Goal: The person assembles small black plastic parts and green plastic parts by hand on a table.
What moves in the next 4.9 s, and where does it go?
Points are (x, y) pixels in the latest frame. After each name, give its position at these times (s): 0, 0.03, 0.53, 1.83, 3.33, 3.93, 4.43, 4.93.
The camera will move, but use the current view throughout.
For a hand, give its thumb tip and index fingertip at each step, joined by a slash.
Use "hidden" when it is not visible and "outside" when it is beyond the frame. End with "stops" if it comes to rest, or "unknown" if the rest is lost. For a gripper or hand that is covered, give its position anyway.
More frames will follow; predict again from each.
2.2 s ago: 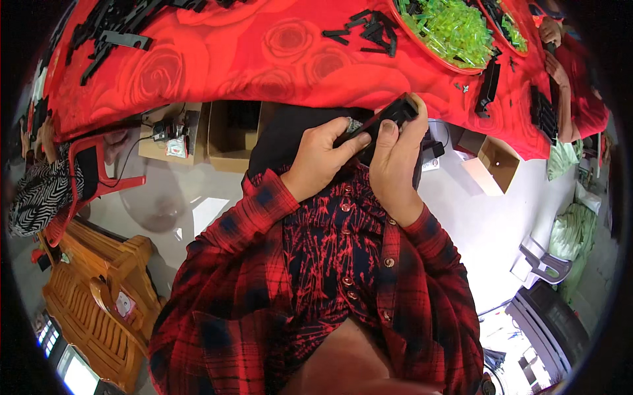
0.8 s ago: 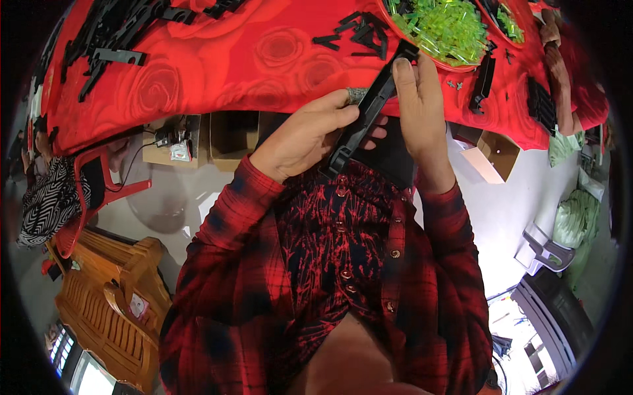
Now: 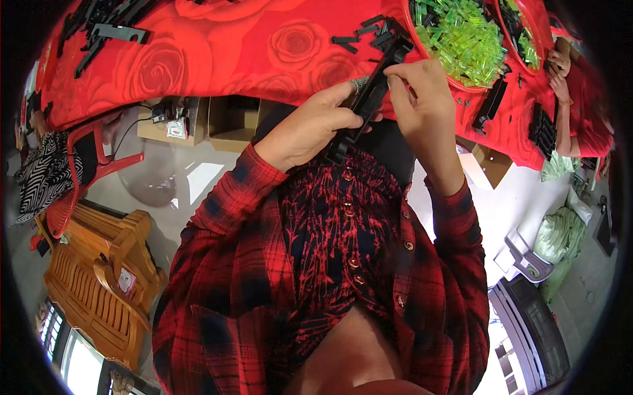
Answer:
long black plastic housing: (370, 97) (370, 97) (372, 94) (373, 82) (372, 92) (369, 101) (365, 100) (365, 92)
left hand: (359, 122)/(379, 93) (359, 122)/(379, 94) (366, 121)/(379, 85) (362, 94)/(352, 97) (362, 105)/(355, 108) (362, 114)/(357, 130) (357, 121)/(372, 90) (366, 118)/(373, 88)
right hand: (397, 80)/(397, 73) (394, 82)/(393, 75) (390, 87)/(391, 80) (399, 87)/(401, 83) (378, 88)/(404, 61) (373, 99)/(399, 73) (413, 71)/(431, 58) (377, 95)/(381, 85)

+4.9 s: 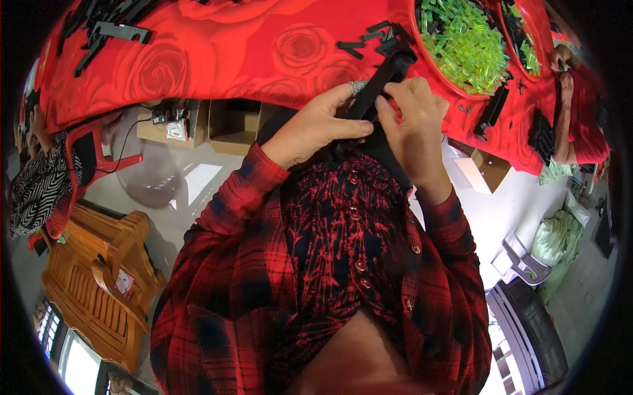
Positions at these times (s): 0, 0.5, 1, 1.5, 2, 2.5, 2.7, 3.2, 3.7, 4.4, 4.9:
long black plastic housing: (370, 98) (364, 102) (370, 101) (368, 102) (365, 94) (358, 94) (357, 94) (355, 91) (351, 86) (350, 92) (346, 95)
left hand: (371, 125)/(378, 94) (349, 85)/(367, 93) (356, 89)/(375, 91) (355, 102)/(374, 93) (351, 92)/(370, 89) (347, 87)/(362, 92) (352, 94)/(363, 98) (337, 85)/(362, 83) (337, 85)/(361, 76) (339, 89)/(349, 90) (340, 101)/(337, 96)
right hand: (383, 101)/(387, 92) (382, 101)/(387, 98) (378, 110)/(385, 102) (381, 117)/(381, 105) (384, 102)/(399, 80) (365, 123)/(360, 106) (364, 128)/(359, 111) (360, 120)/(361, 102) (359, 112)/(358, 81) (355, 120)/(352, 105) (360, 120)/(348, 110)

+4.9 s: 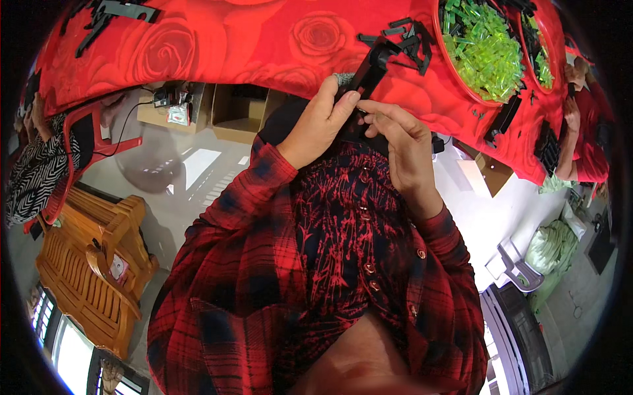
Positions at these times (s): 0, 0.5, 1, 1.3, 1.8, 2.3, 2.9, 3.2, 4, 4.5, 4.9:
long black plastic housing: (363, 89) (364, 94) (362, 95) (363, 96) (365, 101) (363, 99) (366, 103) (364, 99) (372, 102) (377, 104) (382, 108)
left hand: (357, 95)/(353, 89) (358, 104)/(357, 103) (353, 109)/(359, 105) (358, 115)/(362, 110) (359, 120)/(365, 114) (355, 111)/(363, 110) (362, 118)/(374, 102) (363, 113)/(366, 102) (368, 118)/(364, 97) (365, 114)/(360, 108) (372, 118)/(363, 114)
right hand: (376, 116)/(364, 104) (372, 126)/(366, 113) (380, 126)/(364, 116) (380, 122)/(371, 109) (384, 131)/(378, 125) (381, 123)/(370, 113) (373, 126)/(378, 103) (372, 129)/(373, 105) (378, 115)/(380, 109) (401, 109)/(403, 95) (407, 81)/(415, 65)

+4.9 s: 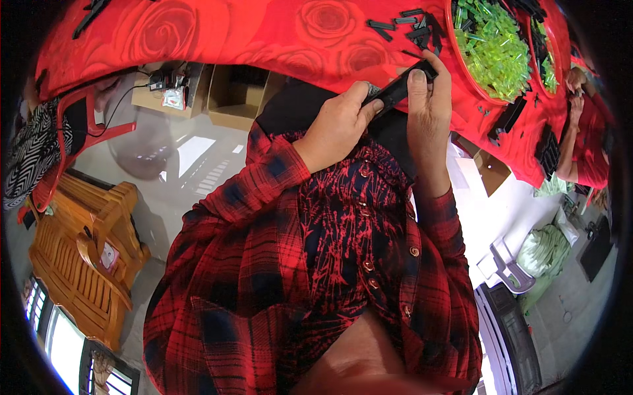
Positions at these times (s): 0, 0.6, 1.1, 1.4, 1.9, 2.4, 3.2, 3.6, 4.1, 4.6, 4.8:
long black plastic housing: (389, 97) (393, 105) (399, 109) (393, 114) (393, 102) (400, 100) (399, 89) (394, 92) (395, 91) (383, 91) (382, 91)
left hand: (377, 107)/(368, 102) (383, 113)/(375, 117) (387, 116)/(382, 117) (375, 128)/(373, 124) (385, 111)/(379, 115) (391, 116)/(403, 101) (386, 100)/(379, 99) (388, 99)/(384, 103) (387, 99)/(382, 104) (381, 99)/(381, 98) (378, 100)/(379, 97)
right hand: (417, 71)/(426, 56) (419, 82)/(432, 61) (407, 103)/(433, 76) (388, 118)/(422, 87) (403, 95)/(433, 76) (443, 65)/(445, 48) (435, 67)/(436, 47) (422, 69)/(433, 52) (416, 66)/(431, 49) (417, 44)/(401, 29) (420, 45)/(402, 27)

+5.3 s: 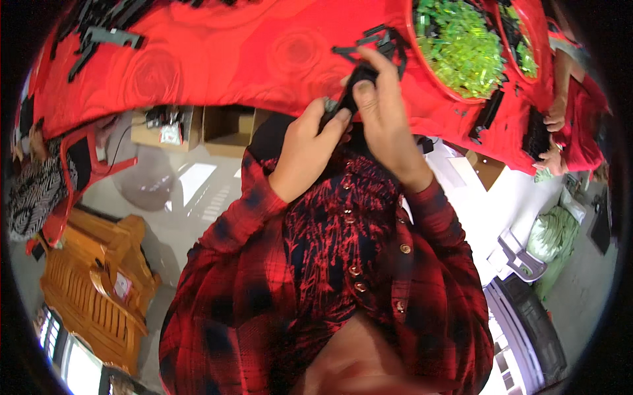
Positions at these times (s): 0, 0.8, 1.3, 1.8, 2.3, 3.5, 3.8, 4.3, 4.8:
long black plastic housing: (346, 102) (340, 117) (319, 77) (313, 79) (318, 76) (316, 78) (316, 79) (318, 80) (333, 78)
small translucent green plastic piece: hidden hidden hidden hidden (365, 38) (330, 78) (328, 80) hidden hidden
left hand: (348, 114)/(340, 118) (335, 130)/(336, 129) (313, 89)/(313, 91) (303, 83)/(291, 74) (306, 84)/(294, 79) (308, 83)/(293, 78) (309, 86)/(294, 78) (308, 83)/(293, 75) (318, 91)/(303, 84)
right hand: (362, 85)/(361, 53) (340, 120)/(353, 83) (437, 41)/(434, 33) (446, 49)/(439, 35) (389, 50)/(381, 43) (334, 85)/(333, 72) (334, 81)/(327, 70) (444, 48)/(450, 42) (444, 42)/(451, 28)

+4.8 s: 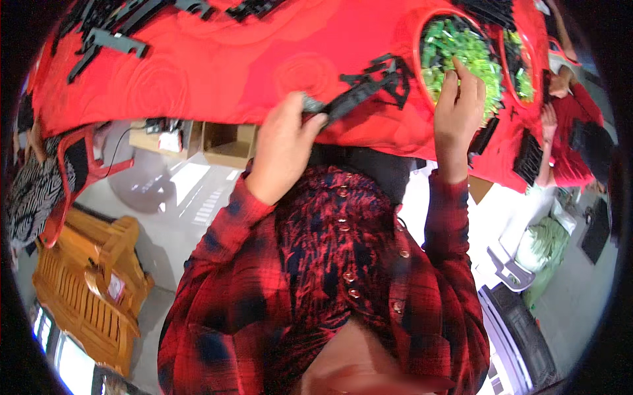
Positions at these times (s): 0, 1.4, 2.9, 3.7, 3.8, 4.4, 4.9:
long black plastic housing: (336, 107) (360, 130) (371, 142) (368, 138) (367, 136) (359, 129) (355, 122)
left hand: (322, 119)/(308, 112) (350, 141)/(351, 145) (364, 156)/(372, 139) (346, 144)/(374, 130) (352, 152)/(367, 132) (340, 154)/(344, 144) (346, 141)/(351, 132)
right hand: (447, 75)/(456, 61) (378, 98)/(374, 90) (414, 85)/(402, 85) (405, 64)/(384, 70) (401, 62)/(381, 68) (383, 62)/(371, 64) (379, 61)/(359, 59)

